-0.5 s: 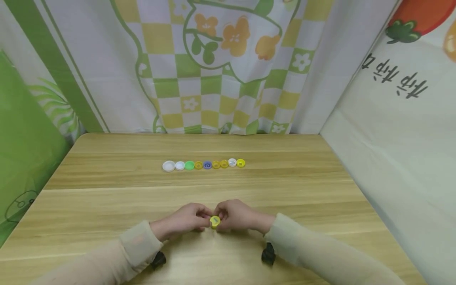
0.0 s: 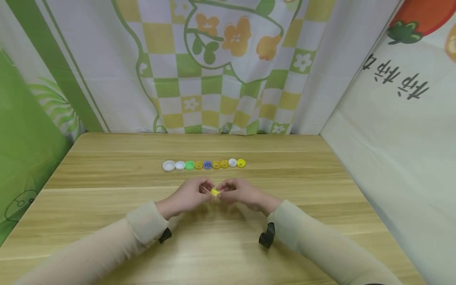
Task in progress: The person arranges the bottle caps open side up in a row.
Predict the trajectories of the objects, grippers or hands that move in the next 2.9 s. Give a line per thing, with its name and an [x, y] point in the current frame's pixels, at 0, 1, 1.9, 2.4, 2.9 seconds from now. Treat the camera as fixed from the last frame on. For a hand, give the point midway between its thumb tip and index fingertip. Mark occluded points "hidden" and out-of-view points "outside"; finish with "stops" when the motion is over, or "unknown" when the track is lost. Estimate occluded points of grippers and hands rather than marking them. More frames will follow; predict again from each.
yellow bottle cap: [215, 192] [225, 170] [238, 162] [246, 160] [249, 159]
left hand: [217, 192] [226, 167] [238, 159] [246, 153] [249, 154]
right hand: [221, 193] [232, 167] [246, 160] [253, 158] [255, 158]

